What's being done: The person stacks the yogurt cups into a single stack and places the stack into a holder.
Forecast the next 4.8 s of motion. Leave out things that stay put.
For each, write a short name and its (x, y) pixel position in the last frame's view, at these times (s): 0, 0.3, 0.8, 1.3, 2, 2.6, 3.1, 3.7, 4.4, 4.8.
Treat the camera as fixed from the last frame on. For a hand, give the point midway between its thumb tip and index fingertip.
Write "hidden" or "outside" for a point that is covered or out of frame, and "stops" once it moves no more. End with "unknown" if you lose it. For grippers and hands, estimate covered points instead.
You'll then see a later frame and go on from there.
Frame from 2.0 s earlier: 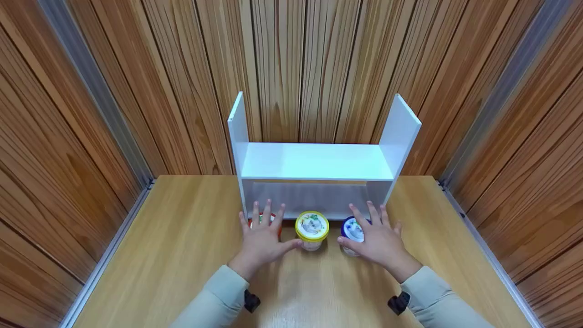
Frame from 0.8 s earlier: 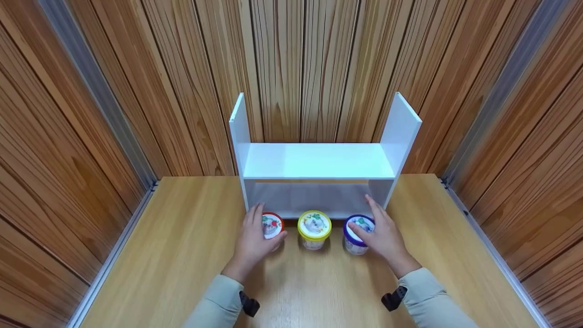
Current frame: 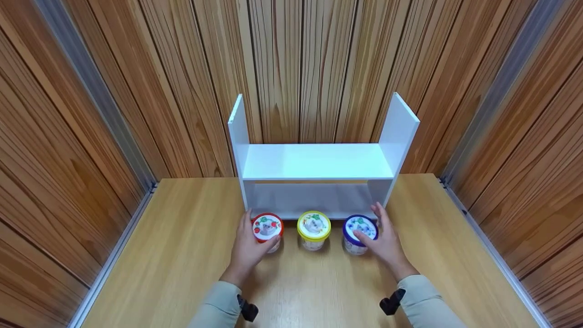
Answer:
right hand: (370, 216) (374, 220) (374, 224) (373, 227) stops

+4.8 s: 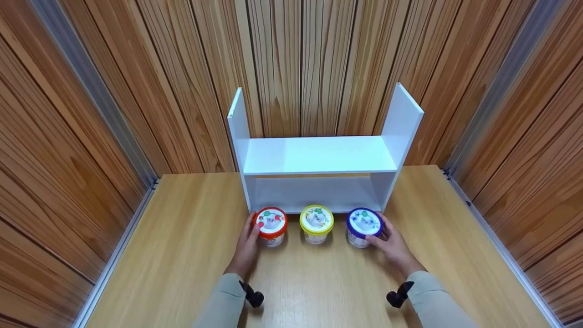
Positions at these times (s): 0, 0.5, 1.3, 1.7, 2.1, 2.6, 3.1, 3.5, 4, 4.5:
yogurt cup with blue lid: (363, 227) (363, 227) (363, 227) (362, 227) (363, 227) (363, 227) (364, 227) (364, 223) (364, 219) (365, 215)
right hand: (376, 223) (376, 224) (376, 224) (376, 224) (376, 225) (376, 225) (377, 224) (378, 220) (377, 216) (378, 211)

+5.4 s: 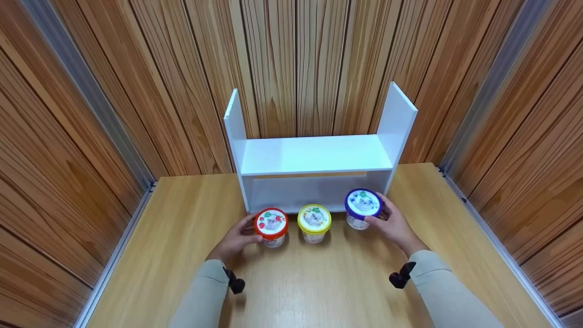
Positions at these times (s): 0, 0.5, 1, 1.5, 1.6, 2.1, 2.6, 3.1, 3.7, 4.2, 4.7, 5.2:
yogurt cup with blue lid: (362, 209) (361, 206) (359, 204) (358, 201) (357, 200) (354, 199) (352, 197) (347, 197) (342, 195) (337, 194) (334, 195) (330, 194)
right hand: (375, 204) (375, 201) (373, 199) (371, 197) (371, 197) (368, 195) (364, 193) (360, 193) (355, 191) (350, 190) (347, 190) (343, 189)

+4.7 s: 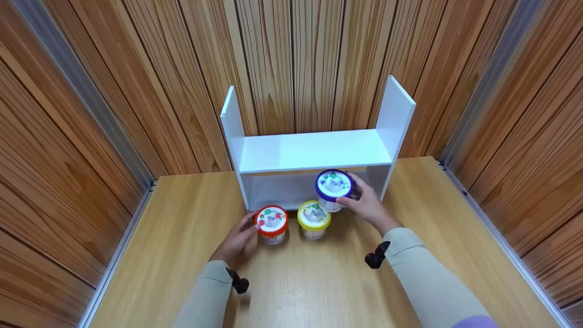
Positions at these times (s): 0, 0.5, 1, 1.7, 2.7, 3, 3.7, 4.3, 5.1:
yogurt cup with blue lid: (333, 190) (329, 190) (325, 190) (317, 190) (308, 191) (306, 191) (298, 193) (293, 198) (286, 203)
right hand: (346, 186) (342, 185) (336, 185) (330, 185) unknown

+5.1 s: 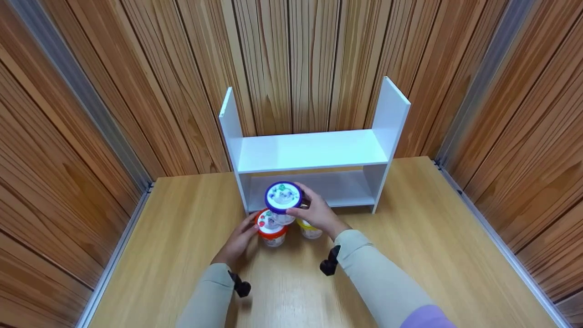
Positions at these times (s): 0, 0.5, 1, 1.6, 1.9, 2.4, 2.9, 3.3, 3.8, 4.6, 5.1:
yogurt cup with blue lid: (284, 202) (279, 205) (276, 207) (273, 208) stops
right hand: (294, 197) (290, 199) (287, 200) (284, 201) (283, 202) (283, 203) (283, 203) (283, 202) (288, 196) (307, 188) (318, 193)

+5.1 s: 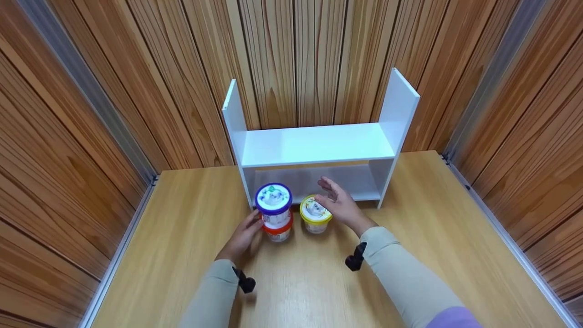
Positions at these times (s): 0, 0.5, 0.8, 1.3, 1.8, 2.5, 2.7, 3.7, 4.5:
right hand: (322, 188) (329, 193) (329, 199) (329, 208) (328, 210) (327, 211) (328, 211) (327, 205) (329, 200)

